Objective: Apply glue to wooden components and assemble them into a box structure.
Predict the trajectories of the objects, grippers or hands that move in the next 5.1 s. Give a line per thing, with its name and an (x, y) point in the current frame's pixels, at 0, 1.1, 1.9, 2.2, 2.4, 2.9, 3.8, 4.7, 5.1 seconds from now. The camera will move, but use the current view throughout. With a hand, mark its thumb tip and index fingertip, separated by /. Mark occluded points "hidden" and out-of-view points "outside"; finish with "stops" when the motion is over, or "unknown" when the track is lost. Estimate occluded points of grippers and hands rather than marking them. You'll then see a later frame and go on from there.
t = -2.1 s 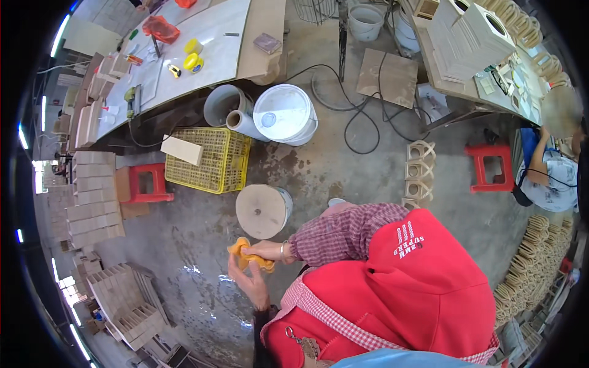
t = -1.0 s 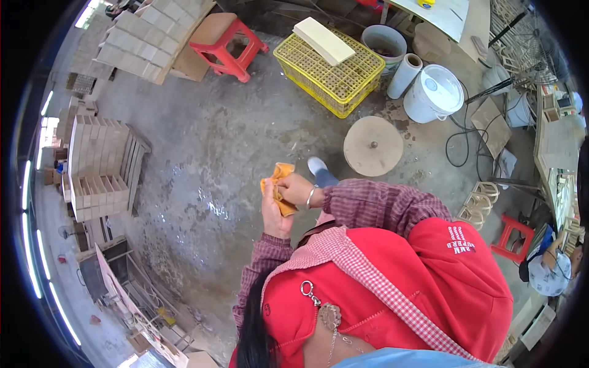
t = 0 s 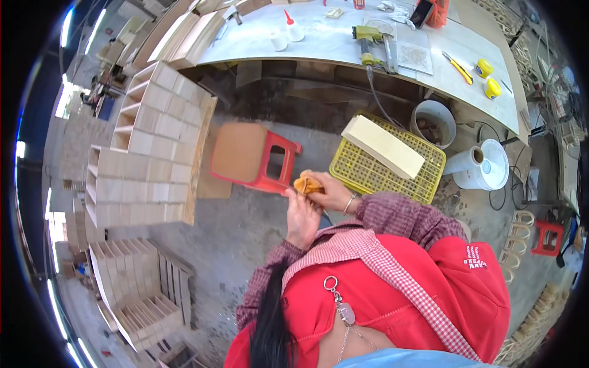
orange cloth: (306, 185) (328, 46) (328, 44) (320, 35) (329, 23) (328, 27) (329, 31) (315, 16) (307, 15)
left hand: (288, 191)/(310, 181) (270, 135)/(268, 136) (255, 61)/(254, 55) (257, 44)/(262, 44) (248, 58)/(252, 63) (231, 65)/(236, 67) (281, 52)/(286, 40) stops
right hand: (311, 198)/(307, 178) (333, 54)/(333, 46) (332, 52)/(329, 43) (328, 44)/(327, 34) (337, 34)/(336, 23) (307, 59)/(317, 52) (331, 41)/(333, 34) (320, 22)/(321, 18) (314, 20)/(314, 12)

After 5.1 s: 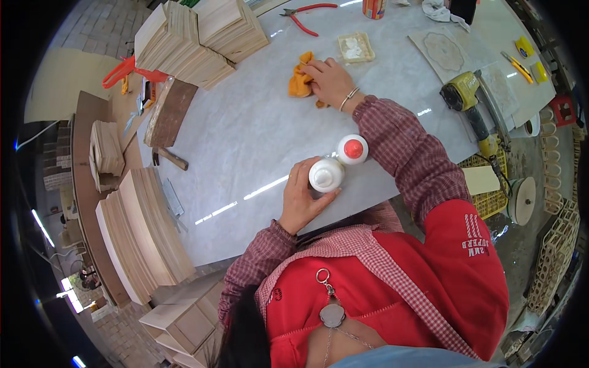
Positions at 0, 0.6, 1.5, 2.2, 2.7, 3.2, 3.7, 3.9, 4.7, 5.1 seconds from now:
glue bottle with white nozzle: (326, 176) (357, 134) (376, 74) (391, 66) stops
glue bottle with red nozzle: (352, 150) (378, 107) (430, 98) hidden hidden (420, 123) stops
stack of small wooden boards: (165, 39) (165, 39) (165, 39) (165, 39) (165, 39) (165, 39) (149, 41) (141, 47) (241, 175) (238, 180)
left hand: (336, 191)/(322, 161) (367, 149)/(349, 121) (389, 92)/(364, 72) (419, 192)/(424, 171) (402, 294)/(400, 297) (124, 79)/(138, 79) (140, 45)/(155, 50) (139, 45)/(153, 49) (255, 208)/(227, 174) (257, 207)/(206, 171)
right hand: (317, 80)/(305, 64) (383, 124)/(383, 88) (425, 107)/(443, 87) unknown

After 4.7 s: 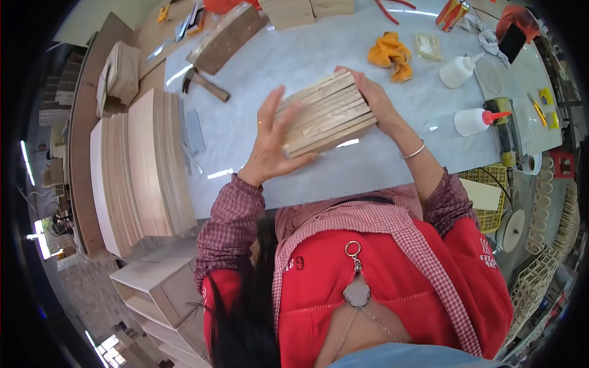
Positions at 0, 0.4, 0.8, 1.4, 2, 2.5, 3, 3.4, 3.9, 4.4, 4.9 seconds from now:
glue bottle with white nozzle: (457, 72) (457, 72) (457, 72) (457, 72) (457, 72) (444, 70) (424, 71) (453, 58) (383, 88) (355, 96) (352, 89)
stack of small wooden boards: (327, 113) (322, 117) (314, 112) (312, 116) (304, 119) (314, 114) (315, 107) (317, 109) (316, 106) stops
left hand: (315, 157)/(306, 109) (319, 156)/(268, 105) (311, 155)/(272, 104) (306, 156)/(271, 109) (297, 157)/(261, 114) (307, 155)/(270, 111) (309, 147)/(273, 97) (311, 146)/(273, 96) stops
right hand: (357, 81)/(344, 74) (372, 80)/(346, 78) (368, 81)/(343, 78) (363, 93)/(346, 83) (442, 86)/(465, 85) (432, 81)/(447, 70) (440, 84)/(436, 55) (474, 59)/(444, 44) (411, 64)/(390, 64) (366, 77)/(359, 63) (363, 75)/(358, 53)

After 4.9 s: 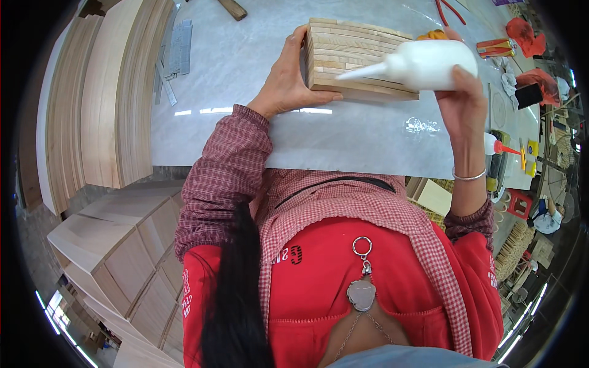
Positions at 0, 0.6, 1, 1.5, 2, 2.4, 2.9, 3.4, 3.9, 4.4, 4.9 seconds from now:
glue bottle with white nozzle: (431, 65) (416, 65) (412, 62) (411, 60) (412, 60) (410, 61) (436, 73) (470, 99) (481, 105) (411, 59) (454, 82)
right hand: (459, 62)/(445, 37) (431, 61)/(424, 33) (425, 58)/(421, 29) (421, 58)/(421, 27) (421, 58)/(423, 26) (421, 58)/(422, 28) (447, 72)/(449, 43) (481, 100)/(483, 74) (491, 104)/(493, 82) (426, 54)/(424, 29) (466, 78)/(467, 55)

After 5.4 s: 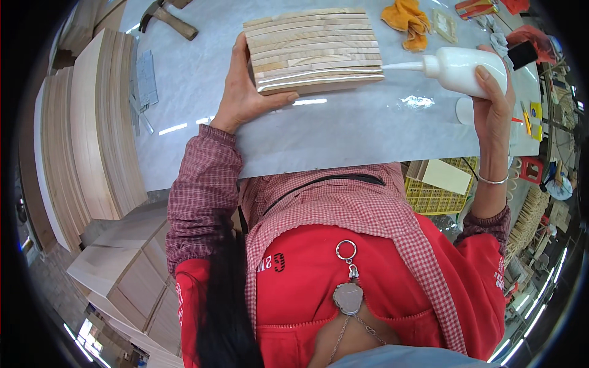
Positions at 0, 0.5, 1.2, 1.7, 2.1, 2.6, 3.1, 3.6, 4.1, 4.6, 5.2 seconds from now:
glue bottle with white nozzle: (467, 72) (363, 30) (453, 58) (426, 44) (360, 23) (429, 43) (465, 61) (355, 17) (424, 33) (466, 56) (356, 11)
right hand: (481, 68)/(477, 46) (377, 18)/outside (465, 52)/(463, 29) (443, 36)/(434, 16) (368, 12)/outside (443, 34)/(440, 12) (477, 55)/(469, 37) (362, 8)/outside (435, 21)/(432, 2) (477, 49)/(473, 32) (360, 2)/outside

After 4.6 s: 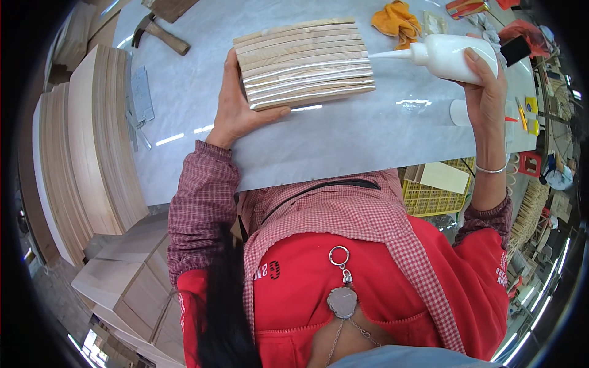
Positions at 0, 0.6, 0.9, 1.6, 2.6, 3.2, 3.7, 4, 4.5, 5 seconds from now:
glue bottle with white nozzle: (457, 59) (344, 21) (372, 23) (447, 45) (426, 32) (385, 18) (358, 9) (413, 22) (438, 30) (336, 5)
right hand: (469, 52)/(464, 34) (348, 12)/outside (371, 16)/outside (458, 37)/(452, 21) (436, 18)/(434, 4) (398, 4)/outside outside (421, 9)/outside (450, 20)/(443, 10) outside

